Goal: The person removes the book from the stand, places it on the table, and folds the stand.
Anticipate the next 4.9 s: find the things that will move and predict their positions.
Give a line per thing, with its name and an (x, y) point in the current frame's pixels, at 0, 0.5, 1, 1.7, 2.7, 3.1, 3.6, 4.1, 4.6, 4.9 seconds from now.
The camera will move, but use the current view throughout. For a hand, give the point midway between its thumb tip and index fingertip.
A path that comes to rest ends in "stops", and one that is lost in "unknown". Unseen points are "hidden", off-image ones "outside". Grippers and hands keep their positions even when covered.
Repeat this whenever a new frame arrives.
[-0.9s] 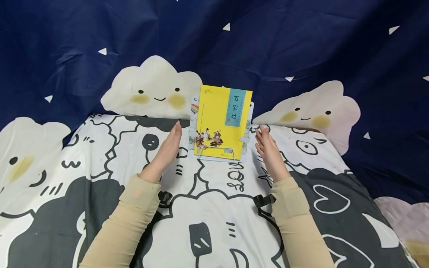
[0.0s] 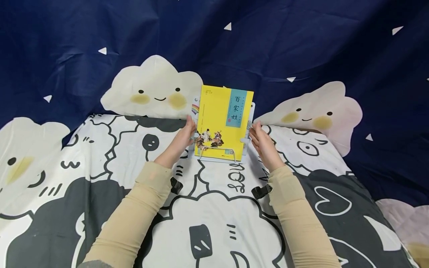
yellow book: (223, 124) (223, 124) (223, 120) (226, 103) (222, 100) (217, 102) (211, 107) (202, 116) (190, 128) (181, 136)
left hand: (198, 119) (203, 117) (201, 115) (202, 108) (198, 105) (193, 107) (184, 109) (178, 114) (167, 121) (160, 125)
right hand: (260, 123) (253, 124) (254, 122) (255, 110) (257, 107) (254, 110) (246, 113) (237, 124) (224, 132) (216, 137)

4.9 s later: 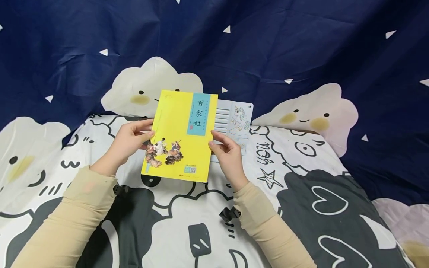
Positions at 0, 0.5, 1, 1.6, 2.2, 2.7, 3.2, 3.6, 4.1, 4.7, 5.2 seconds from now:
yellow book: (181, 136) (166, 144) (151, 156) (143, 167) (141, 173) (143, 174) (145, 169) stops
left hand: (160, 125) (147, 133) (136, 145) (131, 157) (129, 163) (131, 164) (135, 153) (143, 140) (155, 127) (168, 120) (181, 120)
right hand: (215, 137) (201, 147) (187, 158) (179, 169) (176, 174) (174, 176) (181, 167) (192, 155) (213, 143) (233, 136) (245, 135)

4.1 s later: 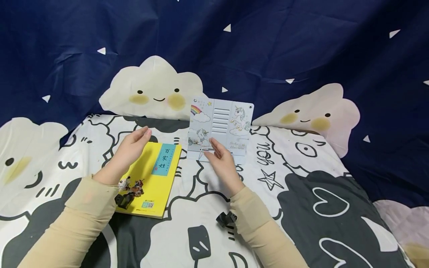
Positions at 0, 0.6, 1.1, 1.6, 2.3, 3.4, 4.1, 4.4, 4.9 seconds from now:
left hand: (154, 127) (167, 121) (181, 121) (190, 125) (195, 127) (196, 129) (198, 133) (207, 139) (216, 145)
right hand: (213, 144) (233, 137) (245, 136) (257, 134) (260, 140) (259, 143) stops

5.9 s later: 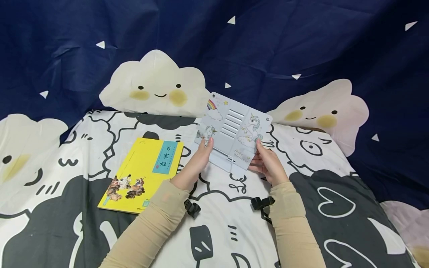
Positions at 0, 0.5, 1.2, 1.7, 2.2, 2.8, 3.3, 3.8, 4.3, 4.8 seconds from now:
left hand: (212, 138) (209, 137) (222, 145) (223, 144) (217, 141) (216, 141) (218, 143) (216, 140) (229, 139) (234, 145)
right hand: (257, 146) (252, 150) (252, 150) (250, 154) (243, 156) (240, 158) (238, 157) (236, 158) (233, 157) (223, 161)

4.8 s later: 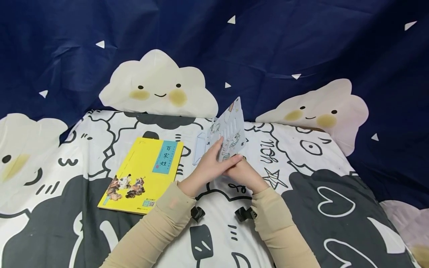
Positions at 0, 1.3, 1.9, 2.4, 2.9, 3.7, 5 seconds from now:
light blue unicorn book stand: (225, 136) (210, 140) (215, 135) (221, 133) (226, 136) (232, 142) (231, 154)
left hand: (234, 145) (208, 126) (222, 134) (232, 140) (239, 148) (244, 155) (202, 145)
right hand: (223, 160) (229, 165) (233, 141) (240, 134) (249, 134) (261, 145) (263, 168)

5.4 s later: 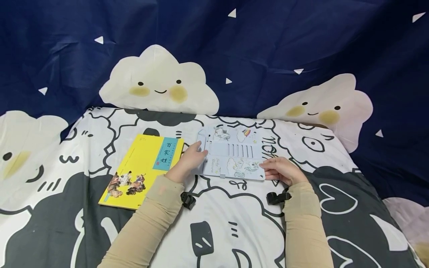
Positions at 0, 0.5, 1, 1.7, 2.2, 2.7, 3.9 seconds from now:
left hand: (208, 145) (213, 150) (218, 155) (226, 163) unknown

